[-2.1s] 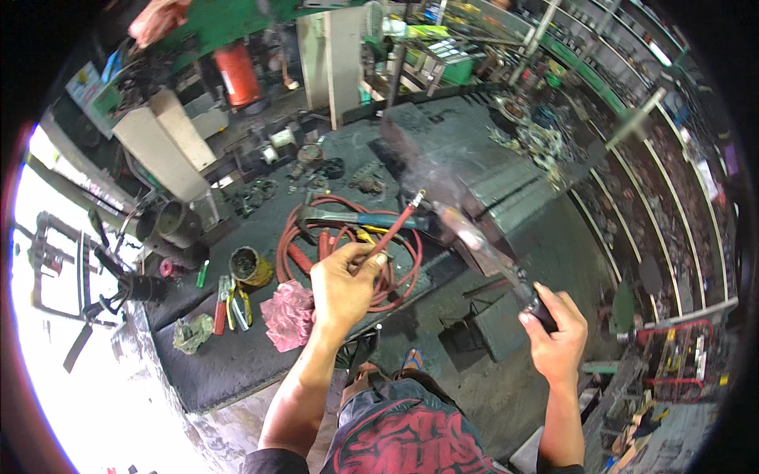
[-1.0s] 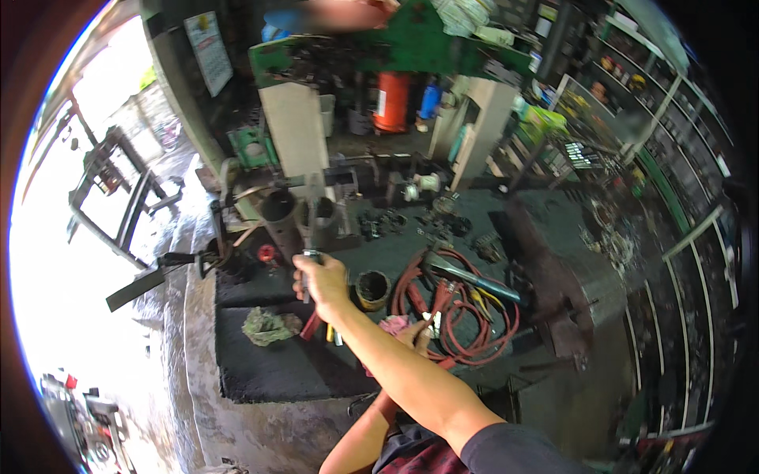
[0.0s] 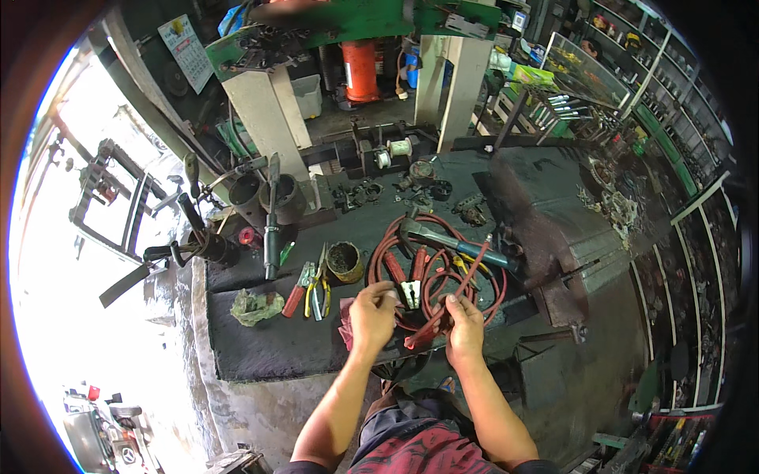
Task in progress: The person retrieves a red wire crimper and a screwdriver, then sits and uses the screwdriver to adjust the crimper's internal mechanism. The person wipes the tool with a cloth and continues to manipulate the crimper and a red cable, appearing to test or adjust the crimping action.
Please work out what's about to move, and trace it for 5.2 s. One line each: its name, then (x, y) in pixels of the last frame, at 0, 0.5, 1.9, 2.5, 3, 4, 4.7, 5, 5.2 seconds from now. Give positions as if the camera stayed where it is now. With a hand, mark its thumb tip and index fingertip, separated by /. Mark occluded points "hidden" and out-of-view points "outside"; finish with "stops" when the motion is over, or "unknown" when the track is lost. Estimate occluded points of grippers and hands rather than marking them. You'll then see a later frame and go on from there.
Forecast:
red-handled metal clamp (crimper): (301, 290) (301, 290) (286, 335) (462, 351) (572, 468) hidden hidden hidden hidden
left hand: (392, 295)/(390, 286) (401, 281)/(385, 270) (293, 353)/(285, 350) (461, 380)/(447, 356) (566, 472)/(564, 466) outside outside outside outside
right hand: (452, 295)/(442, 301) (473, 305)/(461, 306) (377, 351)/(375, 340) (470, 390)/(462, 372) outside outside unknown

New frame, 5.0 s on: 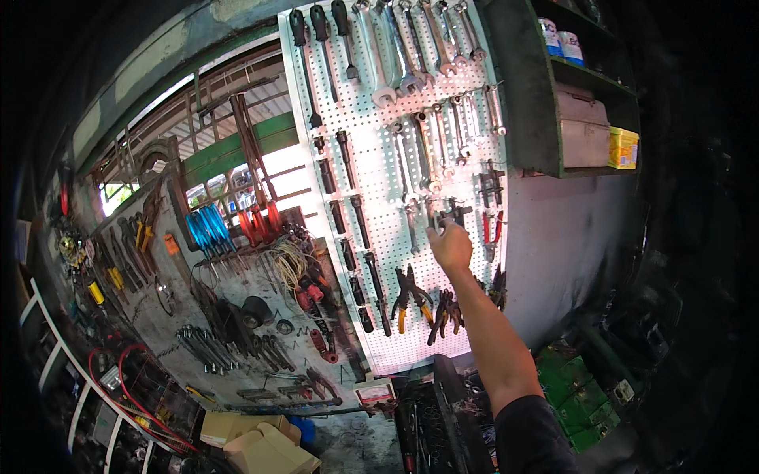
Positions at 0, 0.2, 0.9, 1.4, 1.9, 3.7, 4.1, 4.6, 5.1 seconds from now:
small steel wrench: (431, 213) (432, 211) (433, 263) outside outside outside hidden hidden hidden
right hand: (430, 229)/(444, 226) (429, 224)/(440, 224) (435, 282)/(439, 287) outside outside (245, 310)/(247, 298) outside unknown

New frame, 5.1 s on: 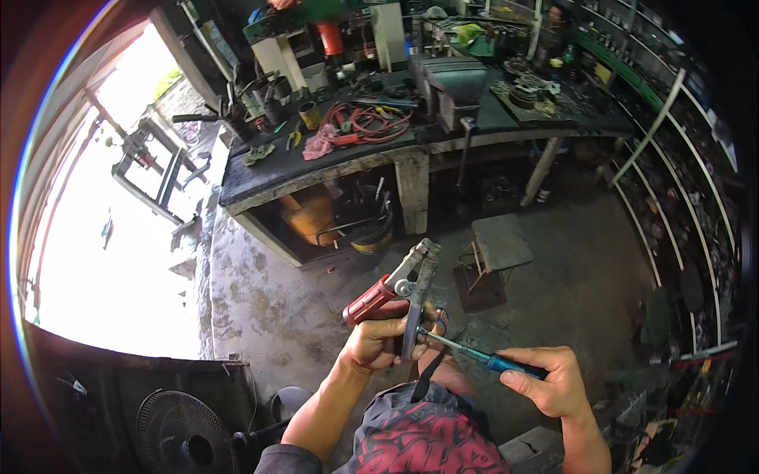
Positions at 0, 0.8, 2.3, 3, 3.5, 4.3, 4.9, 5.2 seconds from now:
red-handled metal clamp (crimper): (397, 290) (361, 178) (328, 120) (331, 130) (329, 128) (316, 121) (331, 106) (330, 103)
blue-handled screwdriver: (489, 359) (433, 201) (362, 132) (359, 139) (356, 137) (358, 144) (362, 134) (362, 127)
left hand: (400, 319)/(427, 313) (368, 189)/(385, 194) (331, 125)/(340, 129) (334, 137)/(343, 138) (333, 143)/(338, 143) (332, 128)/(336, 128) (335, 108)/(345, 114) (337, 107)/(345, 112)
right hand: (504, 376)/(501, 356) (443, 202)/(445, 213) (369, 131)/(376, 138) (369, 135)/(380, 143) (364, 130)/(373, 141) (357, 145)/(354, 145) (368, 131)/(361, 135) (366, 123)/(365, 131)

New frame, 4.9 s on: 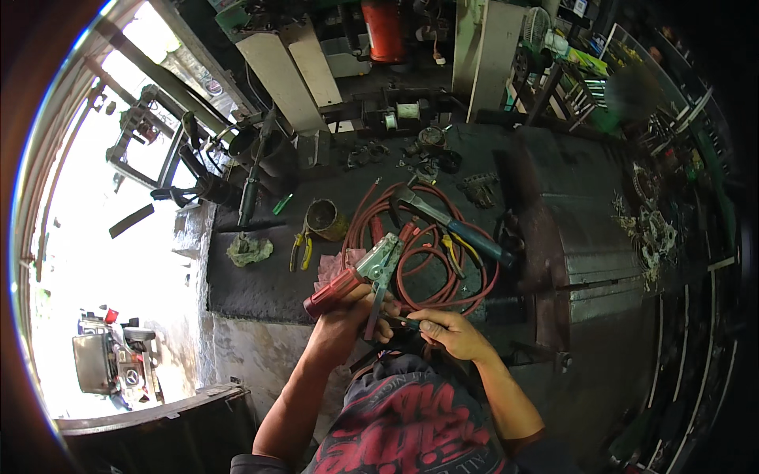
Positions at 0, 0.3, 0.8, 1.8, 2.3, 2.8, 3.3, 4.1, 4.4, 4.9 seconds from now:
red-handled metal clamp (crimper): (362, 278) (361, 280) (382, 301) (379, 385) (402, 402) (436, 421) (479, 428) (472, 435) (460, 426) (459, 424)
small steel wrench: hidden hidden hidden hidden hidden (447, 411) (471, 419) hidden hidden hidden
blue-handled screwdriver: (409, 324) (411, 328) (417, 336) (417, 392) (434, 402) (455, 400) (486, 396) (483, 402) (492, 402) (499, 410)
left hand: (370, 299)/(386, 301) (374, 312)/(386, 307) (397, 343)/(408, 339) (394, 387)/(390, 378) (402, 409)/(405, 401) (441, 421)/(429, 419) (476, 418)/(462, 425) (463, 429)/(466, 431) (451, 423)/(458, 424) (451, 425)/(459, 421)
right hand: (420, 325)/(407, 321) (419, 333)/(414, 328) (416, 339)/(411, 342) (406, 403)/(403, 389) (424, 412)/(427, 412) (452, 413)/(451, 410) (482, 409)/(474, 398) (483, 416)/(472, 406) (486, 416)/(484, 408) (488, 416)/(488, 413)

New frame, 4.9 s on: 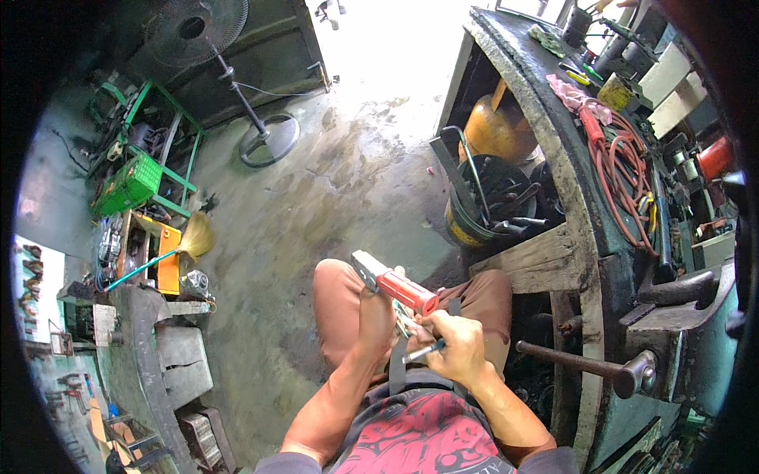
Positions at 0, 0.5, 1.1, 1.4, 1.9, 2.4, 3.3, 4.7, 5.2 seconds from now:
blue-handled screwdriver: (434, 347) (450, 332) (447, 329) (451, 319) (453, 319) (449, 324) (446, 339) (445, 331) (457, 320)
left hand: (393, 268)/(401, 283) (394, 262)/(402, 290) (399, 260)/(407, 281) (398, 259)/(406, 281) (396, 258)/(402, 283) (402, 262)/(404, 288) (408, 284)/(412, 291) (409, 278)/(412, 290) (406, 268)/(400, 281)
right hand: (418, 331)/(428, 328) (426, 323)/(431, 325) (425, 319)/(429, 323) (424, 313)/(435, 320) (422, 314)/(430, 319) (422, 317)/(422, 307) (431, 332)/(436, 330) (427, 328)/(429, 323) (429, 313)/(440, 327)

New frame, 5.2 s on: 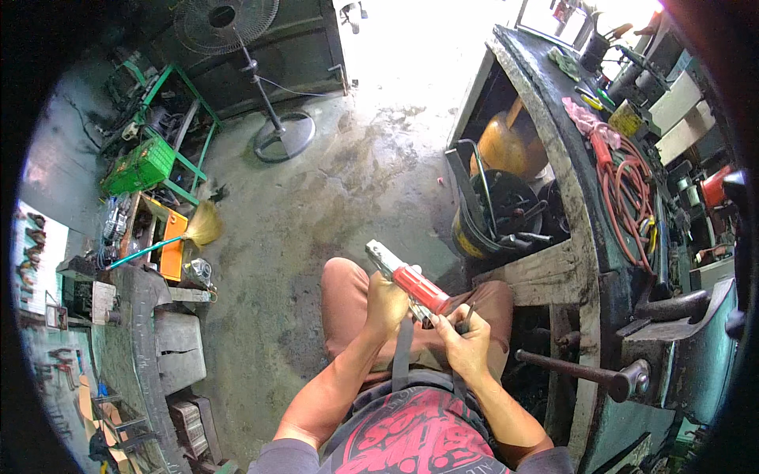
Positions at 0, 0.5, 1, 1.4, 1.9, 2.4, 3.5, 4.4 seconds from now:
red-handled metal clamp (crimper): (406, 278) (409, 286) (411, 288) (407, 283) (371, 280) (352, 277) (361, 289) (369, 298)
small steel wrench: hidden hidden hidden hidden (387, 319) (350, 346) stops
blue-handled screwdriver: (463, 325) (456, 327) (454, 330) (451, 328) (444, 331) (438, 342) (430, 353) (429, 366)
left hand: (417, 271)/(411, 284) (418, 267)/(412, 286) (422, 279)/(417, 293) (416, 277)/(417, 280) (388, 288)/(392, 268) (358, 295)/(378, 279) (366, 312)/(381, 302) (377, 316)/(385, 309)
right hand: (436, 316)/(446, 330) (432, 317)/(434, 321) (435, 329)/(447, 332) (428, 316)/(440, 329) (426, 339)/(433, 313) (450, 362)/(446, 331) (443, 367)/(437, 353) (439, 371)/(424, 377)

